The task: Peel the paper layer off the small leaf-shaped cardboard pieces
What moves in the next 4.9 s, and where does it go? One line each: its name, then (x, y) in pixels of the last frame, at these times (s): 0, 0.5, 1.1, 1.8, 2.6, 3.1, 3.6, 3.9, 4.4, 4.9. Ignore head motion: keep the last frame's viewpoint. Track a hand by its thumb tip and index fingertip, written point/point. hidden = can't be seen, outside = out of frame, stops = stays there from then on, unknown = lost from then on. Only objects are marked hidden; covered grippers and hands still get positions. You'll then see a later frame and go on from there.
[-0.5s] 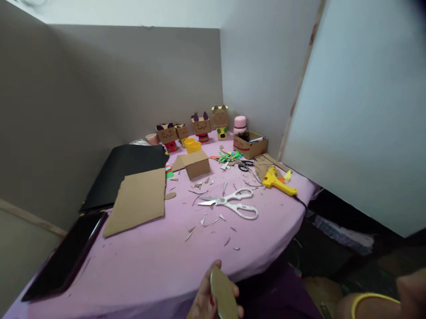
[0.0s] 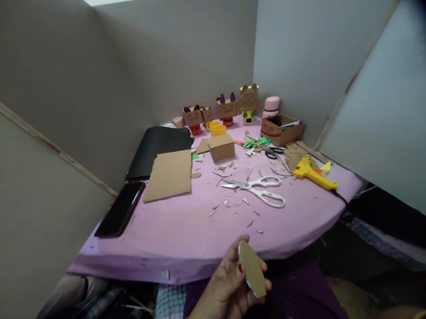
stack of small leaf-shaped cardboard pieces: (252, 269) (249, 271) (256, 276) (252, 266) (250, 261) (246, 265) (242, 223) (237, 219) (236, 219) (233, 223)
left hand: (245, 267)/(246, 238) (240, 269)/(248, 241) (248, 275)/(258, 249) (254, 260)/(250, 260) (252, 269)/(239, 233) (245, 254)/(244, 252) (240, 227)/(251, 221) (236, 226)/(239, 206) (234, 228)/(234, 206) (231, 233)/(228, 209)

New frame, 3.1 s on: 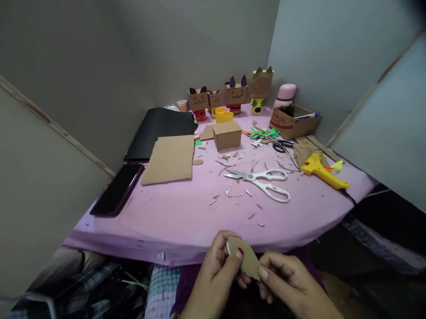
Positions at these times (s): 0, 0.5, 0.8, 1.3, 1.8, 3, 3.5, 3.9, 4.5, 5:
stack of small leaf-shaped cardboard pieces: (244, 257) (243, 214) (237, 210) (236, 210) (233, 214) (234, 211) (236, 211) (235, 211) (243, 222) (248, 245)
left hand: (245, 246)/(243, 244) (242, 218)/(254, 213) (235, 216)/(241, 197) (234, 219)/(236, 196) (230, 223)/(229, 199) (229, 220)/(230, 198) (229, 219)/(233, 199) (228, 221)/(231, 198) (245, 227)/(247, 218) (257, 254)/(260, 234)
right hand: (253, 266)/(256, 287) (251, 223)/(240, 214) (248, 216)/(236, 209) (245, 216)/(235, 207) (241, 217)/(232, 213) (243, 214)/(234, 218) (244, 216)/(234, 210) (245, 217)/(234, 208) (246, 218)/(241, 233) (247, 237)/(242, 247)

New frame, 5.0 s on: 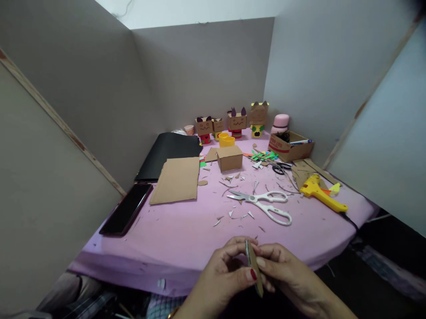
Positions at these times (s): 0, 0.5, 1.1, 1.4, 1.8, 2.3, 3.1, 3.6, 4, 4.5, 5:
stack of small leaf-shaped cardboard pieces: (254, 267) (247, 255) (251, 262) (250, 267) (247, 255) (241, 248) (239, 237) (241, 240) (238, 241) stops
left hand: (261, 275)/(264, 255) (254, 262)/(255, 244) (257, 277)/(258, 251) (254, 284)/(254, 247) (246, 266)/(249, 245) (249, 260)/(238, 234) (245, 246)/(248, 230) (248, 251)/(255, 231) (245, 253)/(249, 238) (243, 258)/(249, 231) (243, 258)/(249, 240)
right hand: (252, 259)/(248, 270) (252, 266)/(244, 253) (254, 263)/(261, 287) (252, 267)/(258, 289) (260, 259)/(261, 269) (253, 265)/(245, 253) (239, 243)/(230, 231) (239, 244)/(228, 234) (235, 248)/(225, 232) (239, 241)/(227, 232) (239, 238)/(230, 242)

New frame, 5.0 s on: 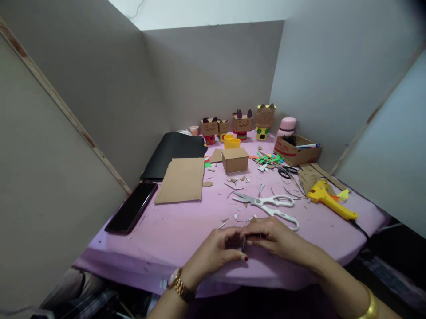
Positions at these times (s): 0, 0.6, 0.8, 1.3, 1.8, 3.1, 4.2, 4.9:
stack of small leaf-shaped cardboard pieces: (243, 245) (250, 262) (250, 264) (249, 252) (252, 256) (250, 257) (243, 262) (244, 262)
left hand: (250, 262)/(256, 243) (248, 267)/(261, 256) (252, 271)/(262, 266) (253, 263)/(255, 271) (259, 266)/(263, 274) (251, 264)/(248, 270) (242, 253)/(242, 262) (243, 255)/(243, 259)
right hand: (245, 241)/(236, 244) (250, 250)/(252, 250) (250, 251)/(252, 249) (250, 245)/(248, 246) (255, 257)/(257, 267) (254, 265)/(253, 276) (254, 290)/(252, 266) (258, 282)/(251, 271)

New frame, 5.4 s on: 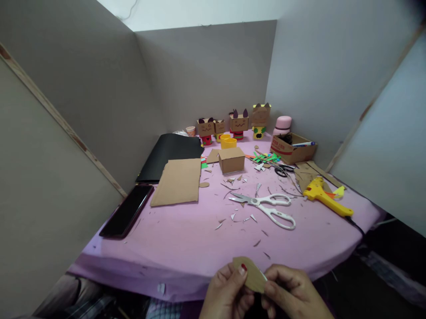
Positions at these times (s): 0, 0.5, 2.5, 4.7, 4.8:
left hand: (249, 264)/(252, 274) (249, 264)/(247, 270) (247, 263)/(246, 260) (245, 260)/(243, 256) (245, 259)/(242, 256)
right hand: (259, 282)/(259, 297) (257, 271)/(262, 294) (265, 286)/(257, 296) (264, 290)/(254, 266) (262, 297)/(257, 255)

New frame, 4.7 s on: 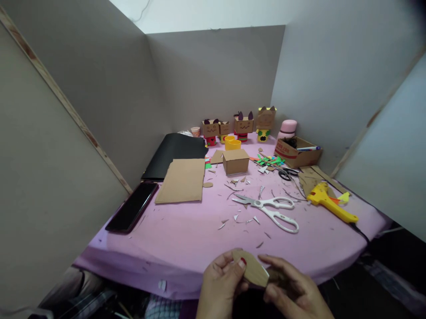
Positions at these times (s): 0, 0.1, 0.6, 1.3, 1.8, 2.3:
left hand: (248, 259)/(246, 256) (248, 259)/(245, 256) (254, 260)/(246, 238) (250, 259)/(258, 249) (249, 261)/(260, 262) (250, 261)/(260, 258)
right hand: (266, 290)/(257, 266) (264, 297)/(260, 256) (261, 272)/(257, 252) (258, 310)/(256, 240) (259, 314)/(246, 244) (256, 318)/(248, 242)

